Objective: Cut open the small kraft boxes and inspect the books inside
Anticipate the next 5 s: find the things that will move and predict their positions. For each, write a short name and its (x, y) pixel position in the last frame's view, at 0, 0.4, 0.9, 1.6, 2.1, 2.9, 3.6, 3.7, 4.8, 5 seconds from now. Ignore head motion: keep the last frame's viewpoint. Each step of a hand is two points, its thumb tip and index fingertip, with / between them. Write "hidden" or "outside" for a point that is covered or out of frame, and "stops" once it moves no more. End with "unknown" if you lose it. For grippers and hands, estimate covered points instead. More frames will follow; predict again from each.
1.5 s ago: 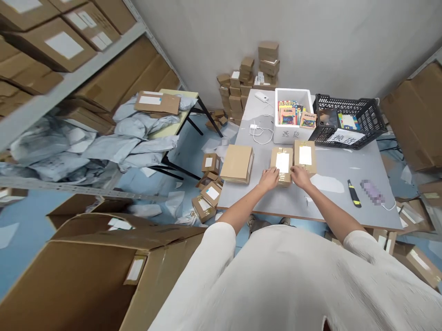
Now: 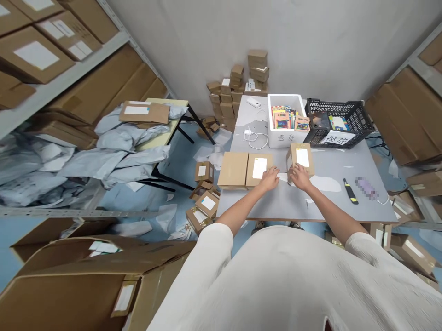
small taped kraft box: (300, 161) (302, 159) (301, 163) (285, 167) (285, 167) (311, 172) (326, 174) (325, 174) (324, 178) (325, 178)
left hand: (277, 178)/(281, 170) (298, 178)/(296, 167) (291, 182)/(290, 175) (266, 182)/(267, 176) (277, 180)/(279, 175) (301, 185)/(301, 174) (322, 189)/(322, 186) (322, 189)/(322, 187) (312, 177)/(303, 165) (311, 171)/(300, 162)
right hand: (291, 175)/(289, 170) (307, 174)/(307, 165) (305, 175)/(301, 170) (287, 178)/(284, 175) (292, 183)/(290, 177) (318, 183)/(316, 180) (328, 170)/(325, 163) (327, 170)/(324, 163) (332, 180)/(335, 169) (340, 172)/(341, 168)

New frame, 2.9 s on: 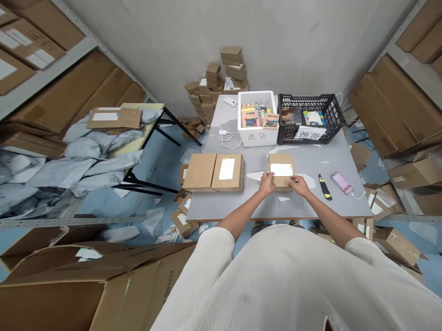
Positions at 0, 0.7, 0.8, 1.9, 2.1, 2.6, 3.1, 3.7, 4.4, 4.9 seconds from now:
small taped kraft box: (281, 171) (296, 173) (296, 173) (295, 177) (296, 177) (296, 177) (296, 180) (295, 182) (296, 182) (297, 179)
left hand: (273, 185)/(274, 174) (293, 189)/(294, 185) (293, 189)/(294, 186) (285, 176)/(277, 164) (283, 170)/(273, 161) (280, 175)/(276, 172) (282, 177)/(277, 170) (280, 182)/(274, 181) (281, 182)/(275, 171) (283, 176)/(276, 174)
right hand: (290, 183)/(289, 178) (303, 168)/(301, 161) (302, 168)/(299, 160) (306, 179)/(311, 166) (312, 169)/(316, 165) (311, 175)/(311, 176) (310, 178)/(313, 170) (310, 182)/(312, 182) (309, 182)/(313, 172) (311, 176)/(314, 175)

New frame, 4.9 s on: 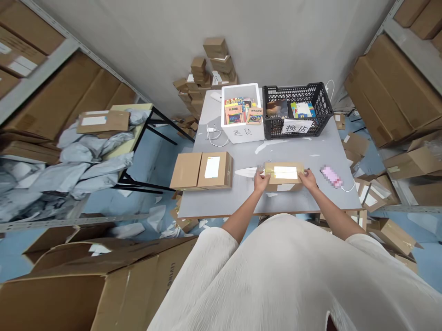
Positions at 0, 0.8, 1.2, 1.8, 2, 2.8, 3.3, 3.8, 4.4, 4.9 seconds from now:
small taped kraft box: (284, 176) (285, 176) (267, 173) (283, 168) (284, 167) (261, 165) (263, 170) (276, 173) stops
left hand: (270, 173)/(264, 171) (276, 178)/(277, 171) (276, 177)/(275, 168) (273, 172)/(272, 163) (273, 171)/(272, 162) (268, 170)/(266, 161) (251, 176)/(245, 167) (266, 182)/(264, 173) (273, 186)/(276, 177) (272, 186)/(275, 177)
right hand: (299, 171)/(303, 170) (298, 175)/(301, 175) (281, 173)/(285, 166) (292, 168)/(296, 161) (292, 168)/(295, 164) (276, 167)/(274, 168) (274, 173)/(276, 171) (292, 177)/(291, 174) (312, 184)/(314, 181) (311, 184)/(313, 180)

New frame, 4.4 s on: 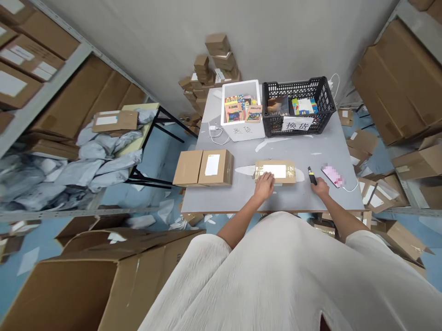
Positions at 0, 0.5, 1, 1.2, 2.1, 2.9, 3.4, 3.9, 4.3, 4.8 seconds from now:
black and yellow utility knife: (312, 177) (312, 176) (309, 165) (278, 169) (264, 169) (284, 170) (306, 172) (314, 174) (314, 175) (307, 170)
left hand: (271, 184)/(275, 176) (271, 185)/(274, 176) (265, 185)/(270, 177) (265, 188)/(270, 178) (265, 187)/(270, 178) (268, 185)/(270, 175) (269, 185)/(270, 175) (280, 184)/(282, 173) stops
right hand: (313, 183)/(315, 180) (312, 183)/(314, 179) (307, 165)/(308, 165) (284, 170)/(282, 167) (273, 170)/(272, 170) (293, 170)/(291, 171) (313, 172)/(310, 173) (316, 175)/(315, 175) (313, 177)/(314, 178) (308, 171)/(307, 171)

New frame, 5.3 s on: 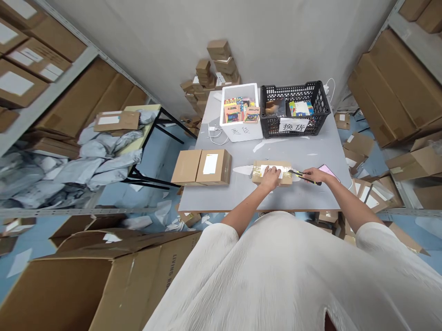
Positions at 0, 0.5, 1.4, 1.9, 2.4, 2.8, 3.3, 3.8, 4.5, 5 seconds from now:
black and yellow utility knife: (303, 175) (305, 176) (301, 177) (300, 174) (312, 171) (296, 165) (285, 163) (293, 171) (295, 176) (298, 177)
left hand: (278, 185)/(280, 174) (278, 184)/(281, 173) (279, 170)/(281, 164) (279, 171)/(281, 162) (278, 171)/(281, 162) (277, 180)/(275, 168) (268, 179)/(267, 170) (280, 172)/(277, 163) (273, 183)/(282, 169) (275, 185)/(281, 176)
right hand: (299, 177)/(306, 181) (301, 176)/(307, 181) (301, 180)/(299, 175) (301, 178)/(300, 173) (309, 174)/(308, 169) (295, 169)/(296, 165) (286, 167)/(287, 164) (292, 175)/(294, 174) (291, 172)/(293, 174) (298, 178)/(300, 180)

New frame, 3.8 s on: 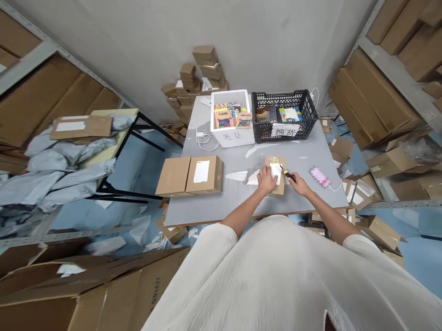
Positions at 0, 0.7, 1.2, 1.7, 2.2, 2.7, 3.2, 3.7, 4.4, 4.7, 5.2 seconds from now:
small taped kraft box: (275, 176) (266, 174) (262, 178) stops
black and yellow utility knife: (288, 174) (290, 179) (293, 180) (290, 177) (297, 186) (298, 182) (293, 184) (290, 183) (305, 176) (295, 177) (283, 176)
left hand: (276, 176)/(271, 167) (268, 187)/(277, 173) (271, 189)/(276, 180) (272, 190)/(277, 180) (272, 190)/(277, 181) (273, 181)/(278, 170) (271, 178)/(275, 169) (273, 178)/(274, 169) (272, 179)/(275, 169) (273, 182)/(272, 170) (257, 191)/(249, 175)
right hand: (288, 178)/(288, 177) (286, 175)/(288, 177) (293, 180)/(294, 182) (290, 177)/(289, 177) (294, 188)/(299, 191) (297, 181)/(298, 185) (294, 187)/(290, 181) (292, 187)/(289, 181) (302, 180)/(301, 174) (296, 181)/(295, 177) (283, 180)/(282, 177)

